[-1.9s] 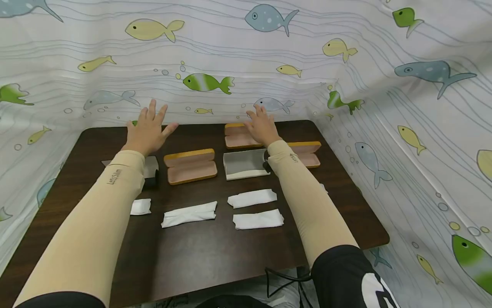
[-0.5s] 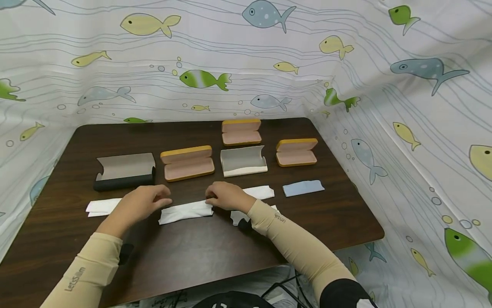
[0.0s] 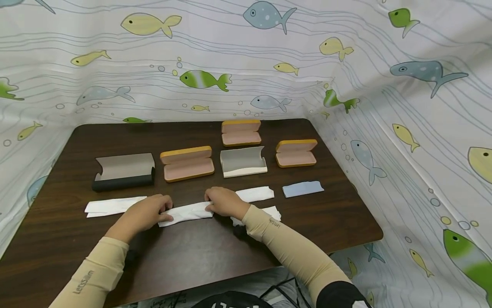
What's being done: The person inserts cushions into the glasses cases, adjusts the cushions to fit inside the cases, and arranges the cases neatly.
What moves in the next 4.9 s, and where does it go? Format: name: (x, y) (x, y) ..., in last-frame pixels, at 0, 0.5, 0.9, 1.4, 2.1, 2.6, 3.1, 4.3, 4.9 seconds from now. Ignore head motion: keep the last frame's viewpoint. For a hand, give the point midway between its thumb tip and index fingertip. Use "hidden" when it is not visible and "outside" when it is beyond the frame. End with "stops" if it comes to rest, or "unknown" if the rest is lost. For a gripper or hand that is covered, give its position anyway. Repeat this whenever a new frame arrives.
folded white cloth: (186, 212) (187, 213) (187, 211) (187, 199) (184, 171) stops
left hand: (166, 218) (165, 220) (163, 216) (163, 202) (161, 170) (161, 168) (159, 168) (165, 177) (150, 157)
right hand: (201, 207) (202, 209) (202, 205) (200, 194) (198, 163) (200, 160) (202, 159) (197, 163) (204, 149)

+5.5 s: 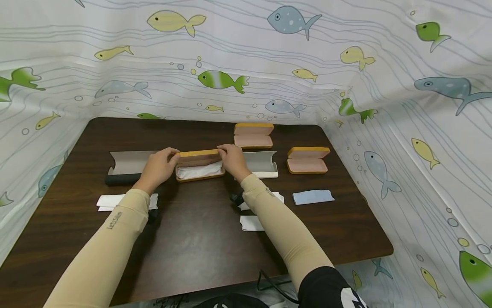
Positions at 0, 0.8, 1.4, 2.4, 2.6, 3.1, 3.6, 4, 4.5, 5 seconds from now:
left hand: (174, 153) (173, 159) (174, 166) (174, 175) (174, 175) (174, 176) (180, 171) (193, 173) (211, 176) (230, 193)
right hand: (212, 148) (213, 155) (214, 161) (215, 170) (215, 170) (216, 165) (218, 159) (227, 159) (248, 170) (260, 187)

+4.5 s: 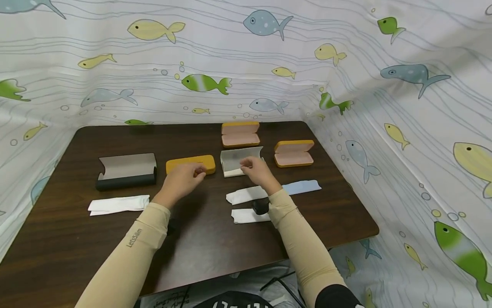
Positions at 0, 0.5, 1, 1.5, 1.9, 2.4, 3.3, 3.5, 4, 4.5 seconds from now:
folded white cloth: (247, 195) (247, 195) (251, 194) (253, 193) (253, 193) (250, 188) (248, 177) (247, 173) (245, 169) (245, 166)
left hand: (200, 174) (219, 189) (228, 192) (230, 197) (229, 199) (226, 194) (226, 178) (225, 175) (223, 171) (224, 168)
right hand: (236, 166) (249, 182) (255, 185) (259, 187) (261, 189) (259, 187) (258, 173) (258, 170) (255, 166) (254, 162)

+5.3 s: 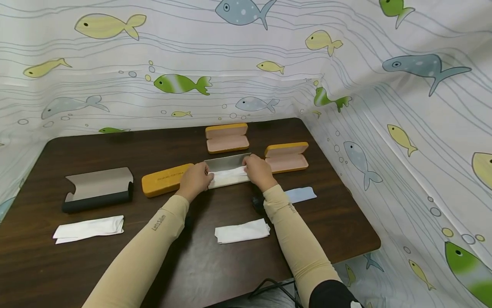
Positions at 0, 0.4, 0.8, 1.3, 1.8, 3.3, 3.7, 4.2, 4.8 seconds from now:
white glasses case with gray lining: (228, 168) (228, 169) (229, 168) (229, 168) (228, 169) (229, 174) (228, 177) stops
left hand: (205, 177) (204, 177) (205, 181) (200, 175) (206, 160) (208, 174) (209, 195) (211, 197) (218, 229)
right hand: (239, 168) (241, 169) (242, 169) (244, 163) (239, 154) (240, 167) (244, 183) (243, 184) (252, 213)

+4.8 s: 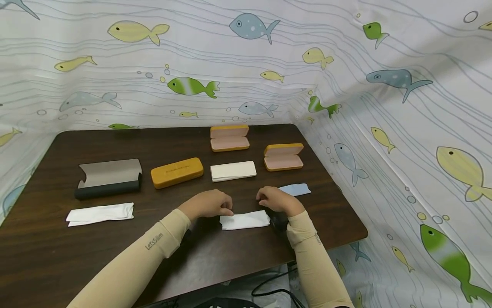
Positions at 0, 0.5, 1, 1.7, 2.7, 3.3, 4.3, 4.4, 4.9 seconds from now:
folded white cloth: (244, 221) (245, 221) (246, 222) (245, 215) (243, 210) (240, 205) (235, 190) (235, 188) (233, 180)
left hand: (226, 216) (223, 224) (221, 226) (224, 218) (223, 212) (220, 205) (215, 188) (215, 186) (215, 178)
right hand: (255, 204) (255, 219) (256, 221) (254, 214) (252, 208) (251, 203) (247, 187) (247, 185) (246, 176)

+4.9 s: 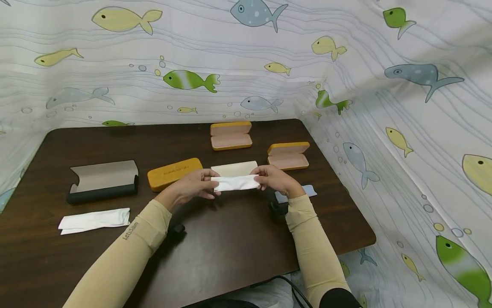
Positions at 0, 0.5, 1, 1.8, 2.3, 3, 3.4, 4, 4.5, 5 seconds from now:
folded white cloth: (235, 182) (234, 171) (232, 155) (230, 140) stops
left hand: (215, 182) (214, 170) (212, 153) (211, 139) (210, 140) (208, 139) (206, 135) (205, 135) (212, 139) (201, 127)
right hand: (248, 178) (245, 166) (245, 150) (241, 134) (240, 136) (242, 138) (243, 138) (247, 134) (245, 136) (250, 126)

